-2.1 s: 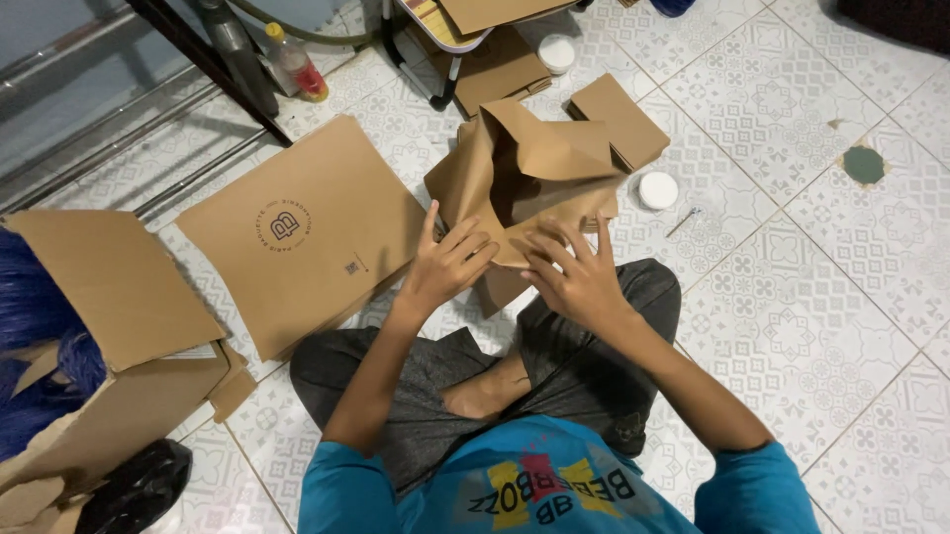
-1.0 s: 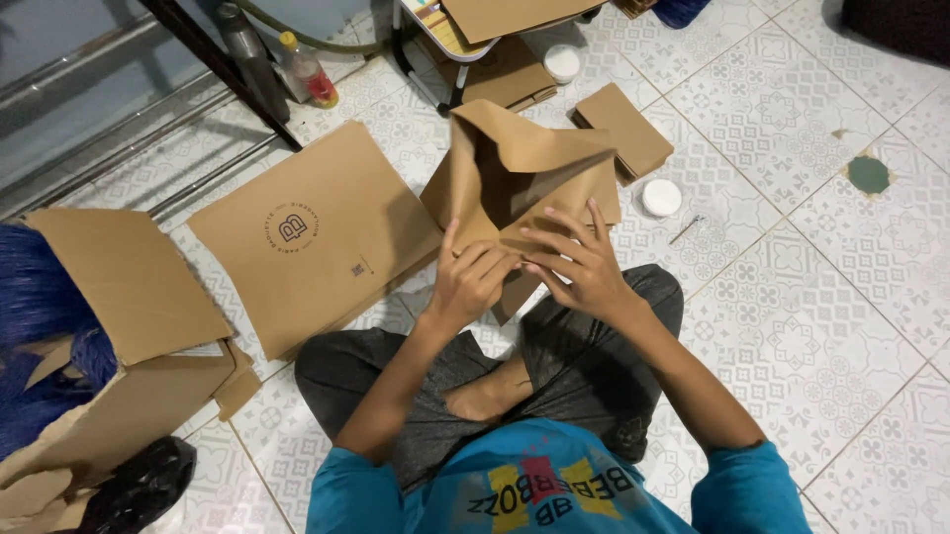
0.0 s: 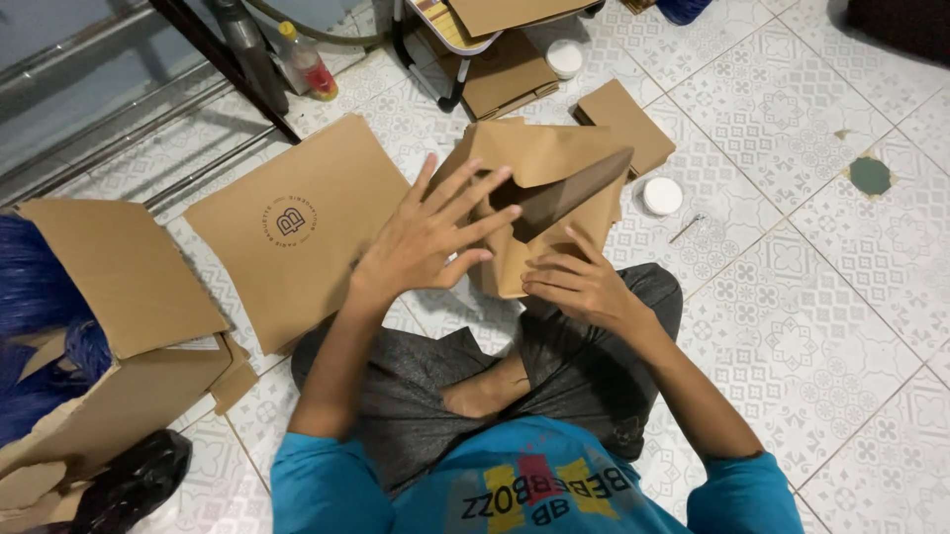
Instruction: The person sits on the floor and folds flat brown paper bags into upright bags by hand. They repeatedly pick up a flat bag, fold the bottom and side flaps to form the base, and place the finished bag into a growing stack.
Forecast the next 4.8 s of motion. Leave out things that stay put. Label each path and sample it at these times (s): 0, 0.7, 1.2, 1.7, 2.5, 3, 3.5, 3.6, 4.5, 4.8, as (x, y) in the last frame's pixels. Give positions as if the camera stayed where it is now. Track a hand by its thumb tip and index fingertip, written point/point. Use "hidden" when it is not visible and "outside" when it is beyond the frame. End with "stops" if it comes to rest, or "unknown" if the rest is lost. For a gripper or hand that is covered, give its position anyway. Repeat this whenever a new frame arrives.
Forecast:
brown paper bag with logo: (543, 205) (532, 190) (526, 172) (526, 178) (532, 214) (535, 212) (534, 229) (532, 229) (471, 275) (434, 280)
left hand: (499, 253)/(522, 208) (512, 250)/(510, 238) (504, 231)/(498, 234) (539, 259)/(478, 198) (459, 207)/(440, 184) (541, 288)/(545, 283) (500, 306)/(511, 301) (498, 305)/(508, 301) (533, 319)/(526, 248) (508, 309)/(519, 244)
right hand: (544, 296)/(521, 284) (546, 280)/(546, 259) (528, 261)/(524, 245) (538, 258)/(529, 249) (573, 297)/(572, 281) (563, 281)/(564, 278) (553, 301)/(567, 302) (557, 305)/(575, 305) (581, 332)/(578, 271) (540, 287)/(548, 271)

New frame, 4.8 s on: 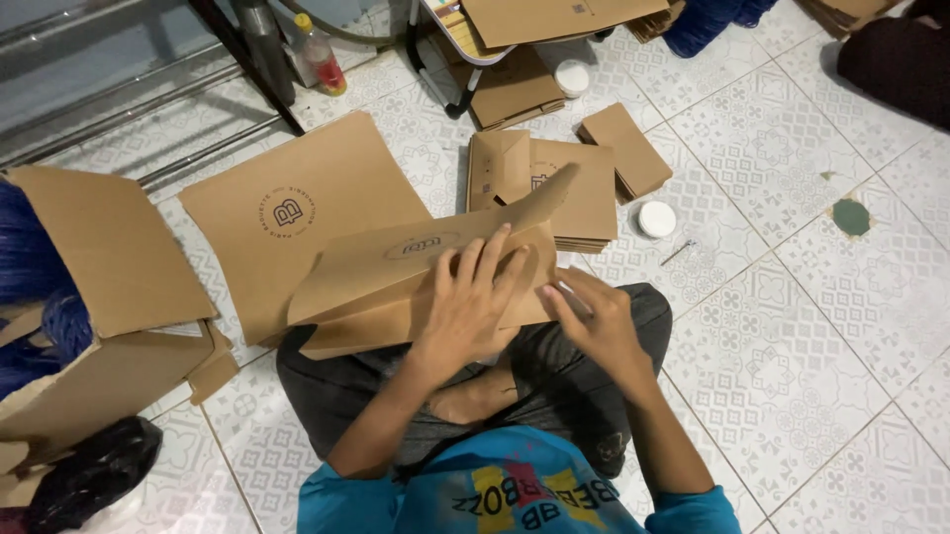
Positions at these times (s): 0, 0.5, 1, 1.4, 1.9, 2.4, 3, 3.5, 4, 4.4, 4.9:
brown paper bag with logo: (438, 277) (458, 293) (462, 280) (470, 293) (466, 288) (495, 297) (485, 297) (485, 295) (479, 287) (476, 277) (479, 277)
left hand: (509, 313)/(526, 248) (524, 332)/(527, 246) (515, 316)/(520, 276) (516, 313)/(522, 287) (532, 316)/(527, 284) (528, 300)/(532, 294) (529, 300)/(526, 297) (543, 352)/(545, 309) (526, 298)/(532, 279) (510, 285)/(516, 290) (508, 280)/(521, 268)
right hand: (543, 292)/(552, 278) (539, 294)/(536, 281) (550, 298)/(546, 283) (527, 307)/(524, 300) (540, 290)/(539, 273) (542, 300)/(540, 298) (541, 299)/(541, 263) (551, 288)/(545, 285) (539, 298)/(530, 292) (534, 294)/(533, 291) (533, 278)/(535, 282)

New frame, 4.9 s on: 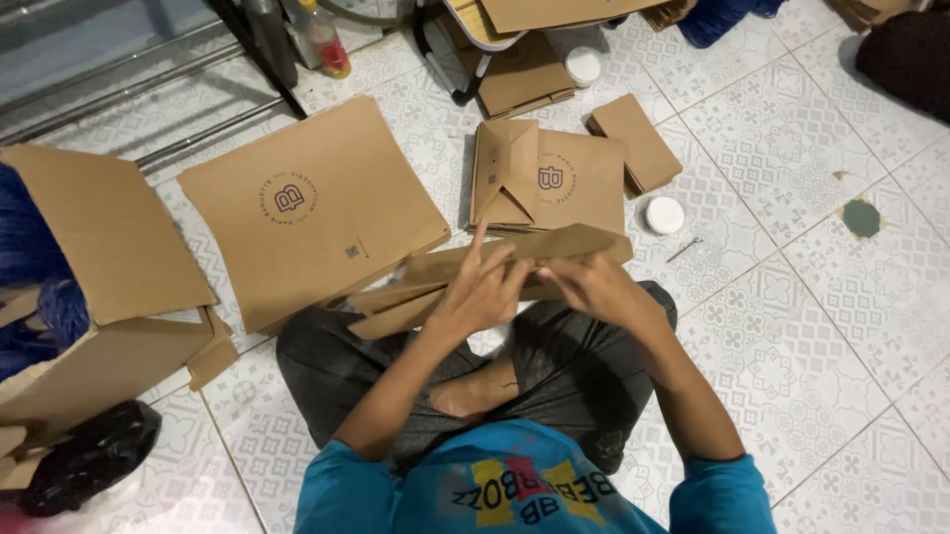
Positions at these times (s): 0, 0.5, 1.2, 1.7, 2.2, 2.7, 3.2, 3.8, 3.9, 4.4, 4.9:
brown paper bag with logo: (487, 274) (502, 189) (471, 249) (466, 259) (466, 273) (471, 270) (479, 285) (464, 231) (473, 176) (384, 186) (338, 193)
left hand: (516, 277)/(529, 266) (496, 349)/(515, 310) (495, 289)/(514, 244) (513, 284)/(517, 263) (544, 314)/(537, 226) (519, 299)/(536, 236) (530, 284)/(544, 275) (517, 279)/(533, 255) (492, 258)/(466, 231) (340, 234)/(298, 215) (348, 266)/(330, 241)
right hand: (542, 277)/(543, 280) (596, 208)/(592, 203) (646, 202)/(629, 215) (544, 264)/(547, 253) (554, 275)/(551, 264) (541, 303)/(550, 277) (538, 297)/(538, 279) (584, 224)/(586, 251) (623, 212)/(605, 214) (446, 199)/(449, 182) (388, 213)/(392, 176)

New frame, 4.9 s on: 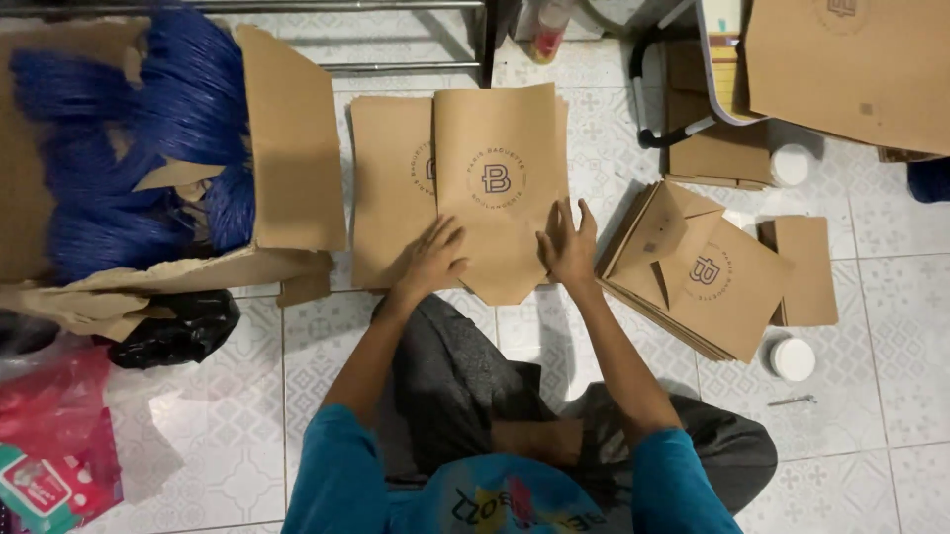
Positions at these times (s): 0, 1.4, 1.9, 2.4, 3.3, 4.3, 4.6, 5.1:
left hand: (471, 262)/(466, 229) (454, 216)/(442, 184) (477, 228)/(473, 213) (490, 215)/(474, 170) (473, 245)/(472, 225) (493, 295)/(490, 244) (470, 283)/(472, 252) (473, 250)/(471, 223)
right hand: (537, 233)/(562, 200) (535, 204)/(552, 174) (478, 224)/(490, 186) (517, 200)/(520, 156) (465, 231)/(461, 197) (503, 300)/(513, 244) (522, 281)/(528, 261) (491, 265)/(513, 201)

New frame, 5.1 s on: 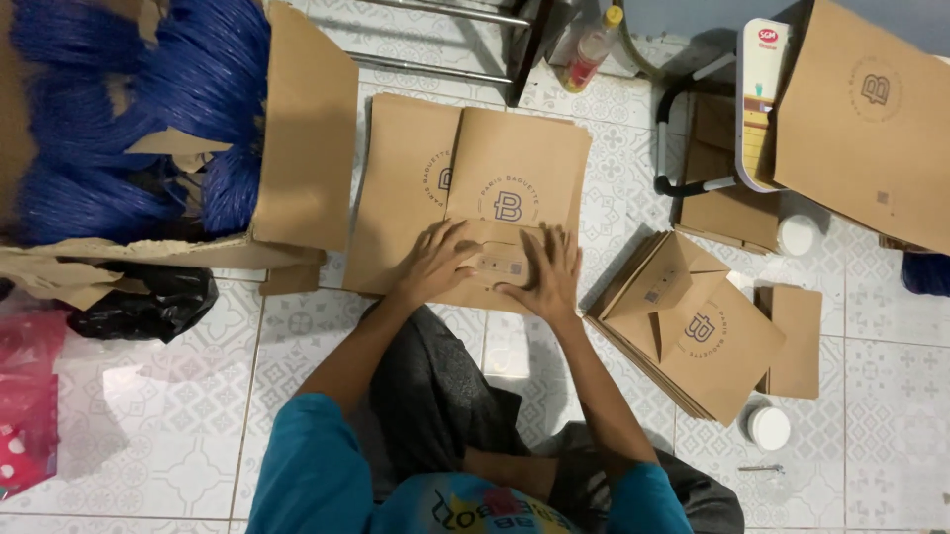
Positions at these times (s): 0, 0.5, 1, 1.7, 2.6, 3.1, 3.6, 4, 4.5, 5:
brown paper bag with logo: (511, 208) (510, 207) (514, 206) (625, 249) (740, 341) (725, 336) (706, 330) (696, 326) (695, 326) (711, 327)
left hand: (476, 275)/(479, 247) (450, 279)/(470, 254) (477, 259)/(472, 239) (562, 293)/(552, 217) (689, 296)/(661, 279) (658, 310)/(668, 288) (660, 375)/(664, 310) (626, 349)/(655, 307) (643, 302)/(642, 299) (665, 337)/(662, 307)
right hand: (494, 295)/(526, 234) (471, 288)/(506, 217) (532, 275)/(565, 246) (599, 314)/(689, 273) (678, 328)/(675, 335) (733, 389)/(773, 386) (682, 407)/(724, 377) (684, 397)/(708, 379) (695, 375)/(732, 370) (666, 293)/(671, 273)

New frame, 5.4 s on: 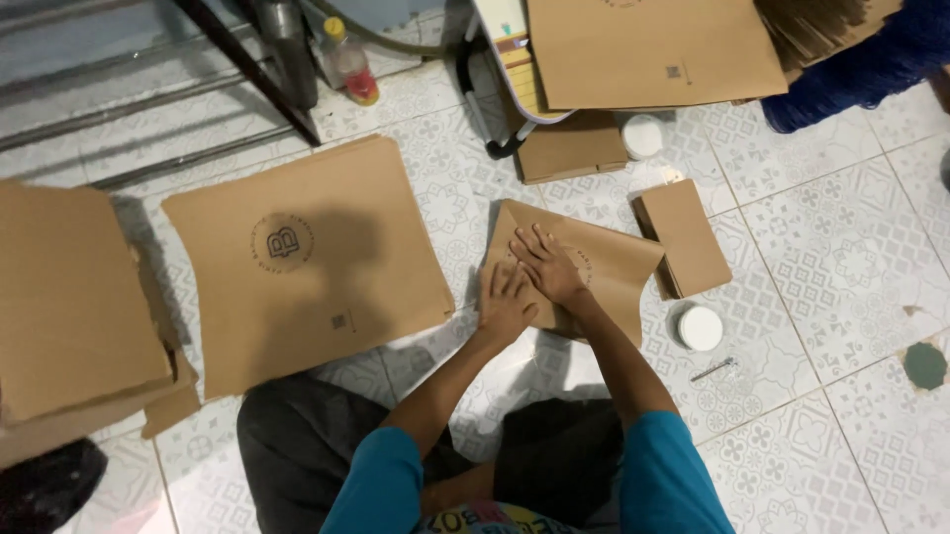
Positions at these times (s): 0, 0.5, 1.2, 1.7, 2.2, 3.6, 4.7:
brown paper bag with logo: (570, 273) (564, 280) (555, 291) stops
brown paper bag with logo: (306, 264) (306, 264) (310, 261) (329, 258) (355, 259) (325, 250) (319, 269)
left hand: (538, 305)/(528, 279) (418, 324)/(417, 311) (217, 354)/(188, 342) (213, 338)/(188, 335) (239, 330)/(217, 310) (325, 348)/(313, 322) (231, 402)/(239, 376)
right hand: (517, 264)/(508, 243) (486, 258)/(492, 246) (400, 273)/(410, 259) (421, 255)/(422, 262) (444, 252)/(445, 233) (326, 340)/(319, 319) (411, 359)/(400, 327)

